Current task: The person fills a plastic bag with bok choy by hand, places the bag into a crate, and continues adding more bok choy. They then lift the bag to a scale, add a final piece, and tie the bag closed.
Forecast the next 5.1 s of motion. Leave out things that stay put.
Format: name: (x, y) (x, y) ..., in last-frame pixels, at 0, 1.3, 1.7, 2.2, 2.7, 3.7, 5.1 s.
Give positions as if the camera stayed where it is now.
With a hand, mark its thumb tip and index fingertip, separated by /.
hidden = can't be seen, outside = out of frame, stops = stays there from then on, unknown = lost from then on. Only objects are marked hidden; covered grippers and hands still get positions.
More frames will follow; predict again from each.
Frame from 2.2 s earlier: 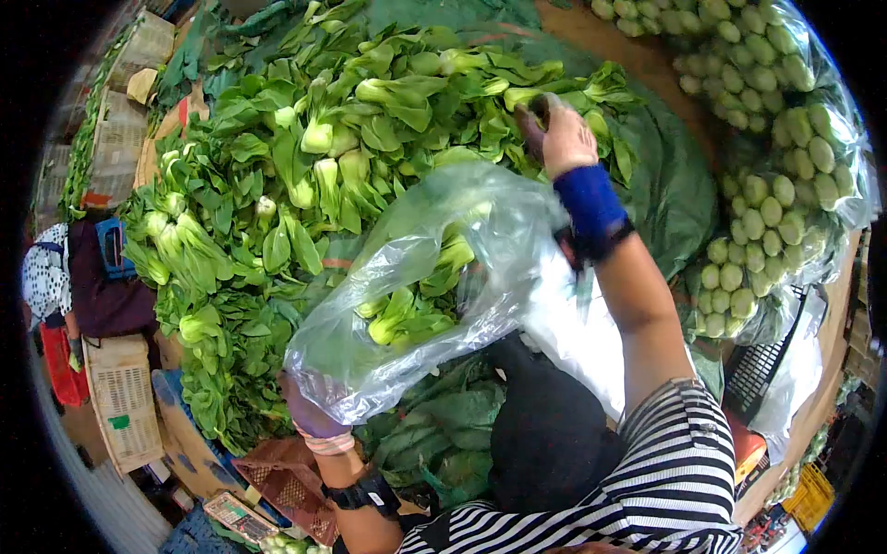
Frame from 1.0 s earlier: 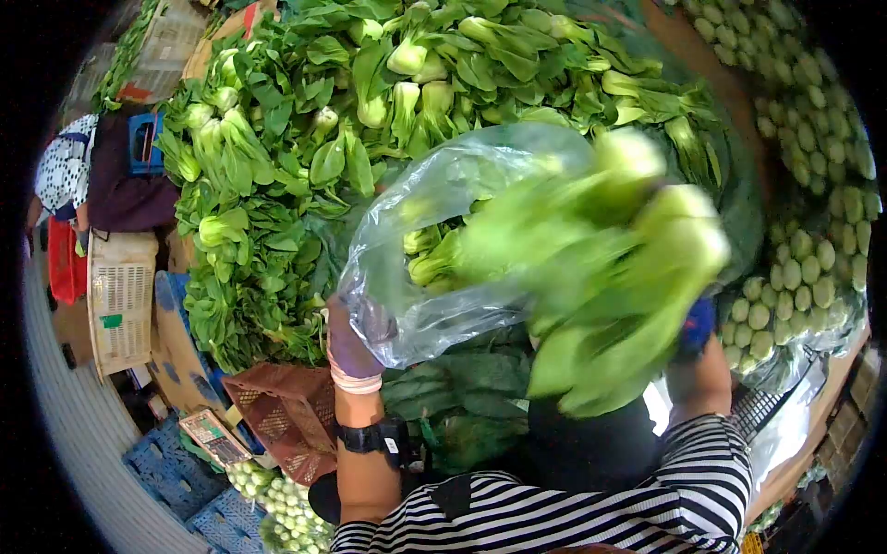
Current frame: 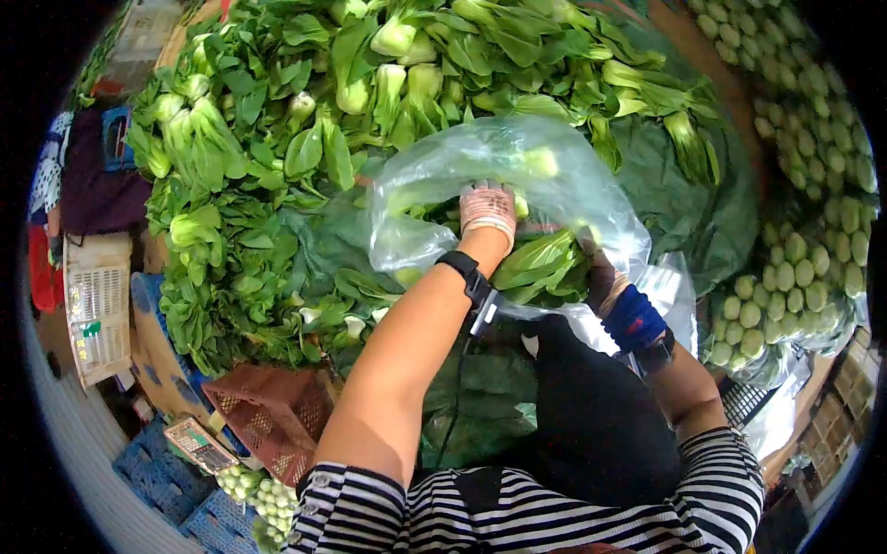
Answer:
pair of bok choy heads: (543, 260) (563, 224) (564, 211) (564, 211) (564, 211) hidden hidden
small bok choy head: (603, 138) (603, 138) (651, 173) (502, 221) hidden hidden hidden
left hand: (506, 202)/(504, 195) (557, 245)/(545, 189) (536, 273)/(529, 218) (490, 252)/(472, 213) (509, 255)/(477, 214) (492, 243)/(496, 237) (402, 156)/(432, 148)
right hand: (582, 235)/(556, 236) (637, 121)/(647, 118) (645, 200)/(643, 181) (498, 244)/(503, 228) (592, 84)/(599, 80) (481, 242)/(484, 225) (457, 213)/(456, 185)

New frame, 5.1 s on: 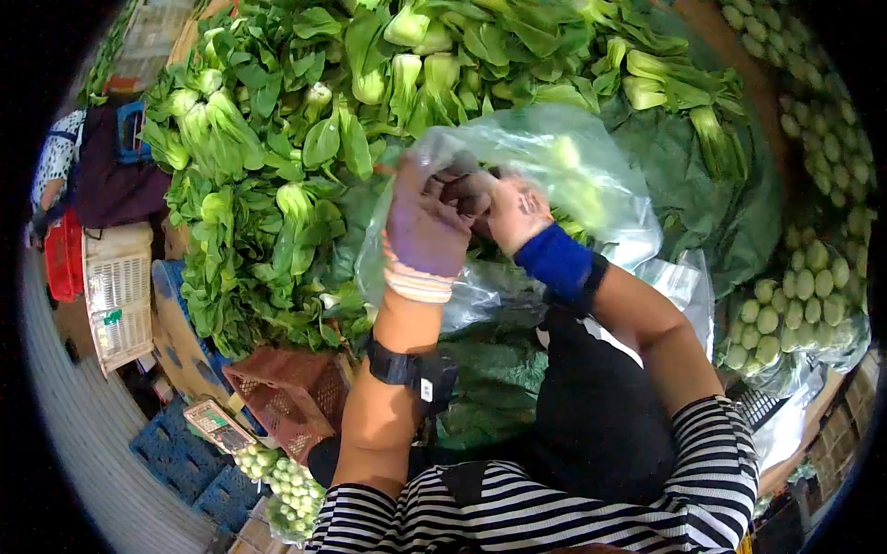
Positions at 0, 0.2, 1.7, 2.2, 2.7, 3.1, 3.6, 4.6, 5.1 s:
clear plastic bag: (520, 208) (520, 201) (512, 200) (510, 211) (488, 220) (484, 233) (442, 255) (454, 230) (474, 225)
pair of bok choy heads: (663, 79) (663, 79) (663, 79) (664, 73) (644, 100) (696, 91) (438, 232) (395, 221) (406, 209)
left hand: (412, 154)/(444, 144) (450, 183)/(456, 163) (483, 206)/(466, 185) (504, 241)/(487, 222) (481, 348)/(461, 321) (352, 285)/(335, 272) (322, 287)/(337, 270) (331, 285)/(340, 264) (312, 279)/(328, 259)
right hand: (473, 207)/(473, 178) (493, 183)/(489, 163) (516, 243)/(509, 219) (681, 73)/(675, 40) (662, 97)/(635, 70) (691, 80)/(697, 46) (461, 234)/(441, 203) (395, 197)/(387, 190) (415, 223)/(409, 212)

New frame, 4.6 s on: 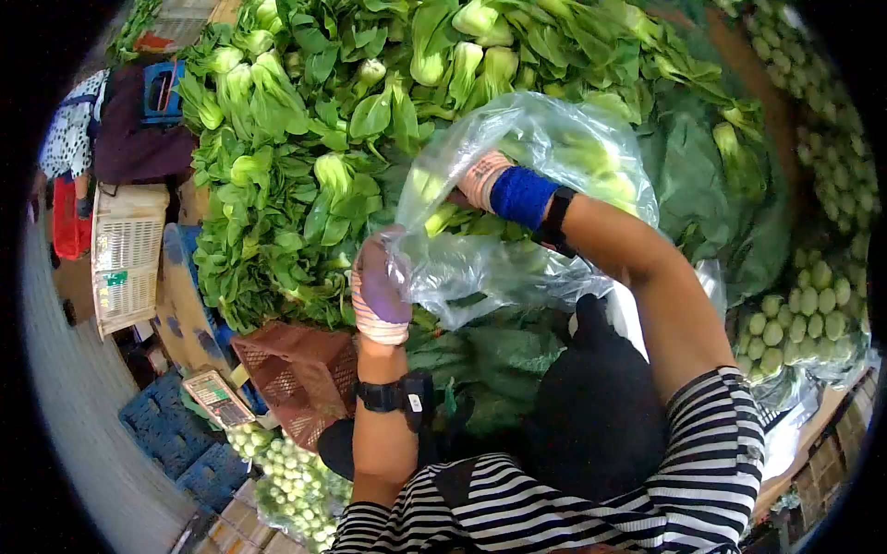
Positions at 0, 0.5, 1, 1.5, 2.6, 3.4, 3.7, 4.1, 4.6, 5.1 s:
clear plastic bag: (520, 208) (533, 208) (549, 197) (515, 200) (502, 201) (505, 195) stops
bok choy head: (735, 155) (735, 155) (735, 134) (720, 124) (541, 232) (524, 154) (528, 154) (526, 154) (530, 145) (560, 154)
small bok choy head: hidden hidden hidden hidden hidden (485, 189) (485, 189) (485, 189) (489, 181) (504, 138)
left hand: (389, 248)/(399, 229) (367, 241)/(383, 225) (395, 242)/(385, 221) (371, 258)/(362, 234) (431, 208)/(416, 211) (452, 182)/(436, 186) (459, 191)/(442, 180) (438, 183)/(430, 184) (468, 194)/(473, 175) (454, 218)/(436, 193)
right hand: (447, 177)/(438, 169) (467, 202)/(461, 192) (731, 124)/(744, 114) (728, 125)/(730, 97) (547, 236)/(518, 185) (516, 174)/(518, 112) (517, 175)/(522, 116) (515, 173)/(523, 116) (520, 162)/(525, 119) (548, 187)/(537, 129)

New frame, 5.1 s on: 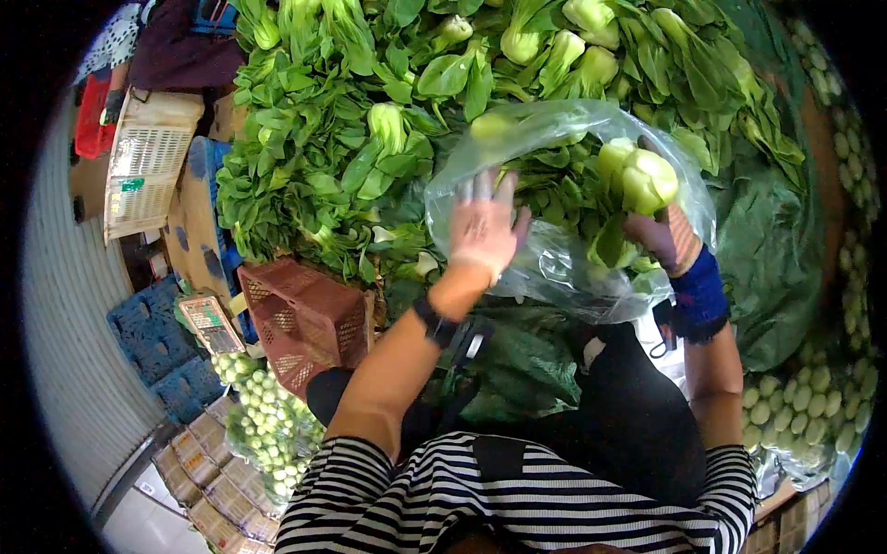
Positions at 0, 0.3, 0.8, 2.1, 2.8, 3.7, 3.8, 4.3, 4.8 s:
clear plastic bag: (571, 208) (565, 213) (554, 233) (633, 199) (594, 191) (620, 201) (620, 201) (590, 169) (586, 185)
bok choy head: (646, 191) (528, 247) (508, 240) (541, 218) (541, 218) (541, 218) hidden hidden hidden
small bok choy head: (614, 169) (494, 222) (489, 223) hidden hidden hidden hidden hidden hidden
pair of large bok choy heads: hidden hidden hidden (671, 34) (588, 22) (789, 115) (663, 197) (656, 206) (653, 205)
left hand: (512, 213)/(500, 181) (442, 245)/(430, 232) (401, 271)/(409, 255) (428, 275)/(473, 268) (432, 278)/(472, 268) (597, 335)/(534, 167) (663, 295)/(647, 135) (635, 219)/(660, 166) (663, 199)/(645, 173)
right hand: (622, 219)/(628, 154) (561, 264)/(517, 191) (519, 225)/(482, 217) (716, 37)/(727, 31) (617, 24)/outside (743, 99)/(741, 31) (708, 205)/(707, 109) (706, 144)/(709, 127) (690, 176)/(693, 164)

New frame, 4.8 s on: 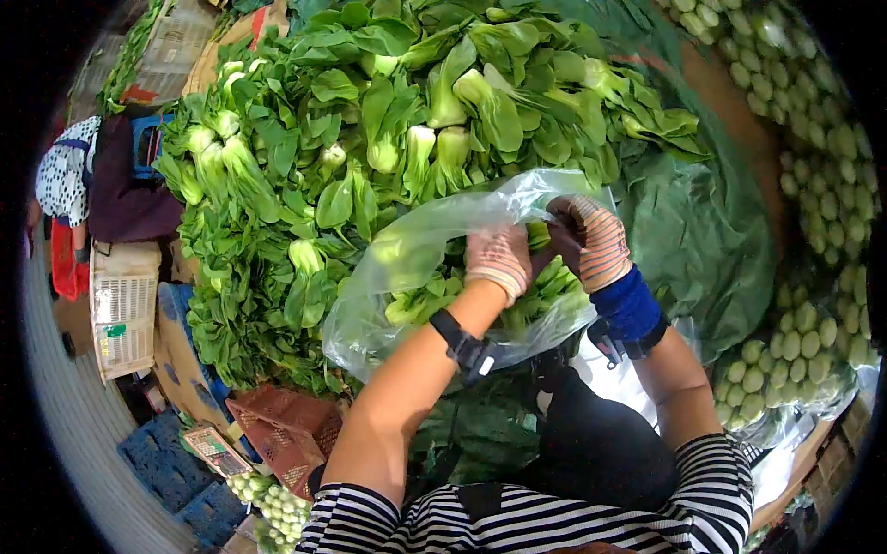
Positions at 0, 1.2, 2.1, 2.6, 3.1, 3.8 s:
clear plastic bag: (464, 270) (484, 270) (484, 270) (484, 270) (484, 270) (490, 279)
bok choy head: (488, 107) (425, 219) (425, 258) (483, 243) (442, 315) (376, 428)
bok choy head: (610, 83) (610, 83) (623, 75) (533, 204) (440, 211) (434, 350)
bok choy head: hidden hidden hidden hidden (510, 257) (448, 424)
left hand: (543, 251)/(522, 232) (434, 221)/(411, 187) (433, 243)/(429, 202) (499, 223)/(496, 174) (513, 341)/(405, 198) (421, 437)/(441, 318)
right hand: (551, 225)/(550, 211) (496, 122)/(500, 96) (605, 81)/(619, 52) (617, 118)/(614, 84) (504, 303)/(523, 170) (604, 300)/(598, 296)

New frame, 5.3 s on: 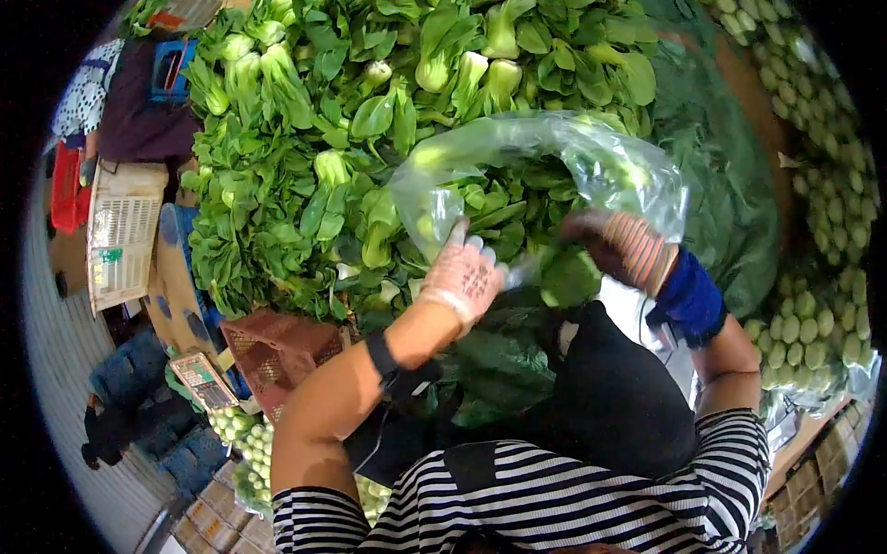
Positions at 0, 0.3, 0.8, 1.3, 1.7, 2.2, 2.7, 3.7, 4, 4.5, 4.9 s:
clear plastic bag: (534, 201) (525, 226) (521, 214) (514, 223) (512, 221) (492, 212) (474, 213) (481, 221) (478, 224) (508, 220) (486, 226)
bok choy head: hidden hidden hidden hidden hidden outside outside (538, 245) (538, 245) hidden hidden
slim bok choy head: (468, 79) (468, 79) (468, 79) (468, 79) (468, 79) (468, 79) (468, 79) (464, 65) (482, 69) (524, 230) (510, 227)
left hand: (483, 281)/(491, 263) (468, 336)/(478, 328) (467, 366)/(486, 352) (453, 368)/(466, 348) (395, 329)/(398, 314) (370, 341)/(368, 320) (322, 312)/(314, 266) (294, 333)/(323, 254) (302, 338)/(331, 261) (308, 343)/(351, 249) (290, 325)/(334, 239)
right hand: (594, 246)/(575, 232) (679, 220)/(672, 203) (558, 267)/(543, 230) (562, 244)/(557, 235) (548, 268)/(534, 240) outside (578, 13)/outside (470, 76)/(449, 67) (478, 56)/(463, 36) (546, 212)/(549, 202) (518, 135)/(506, 113)

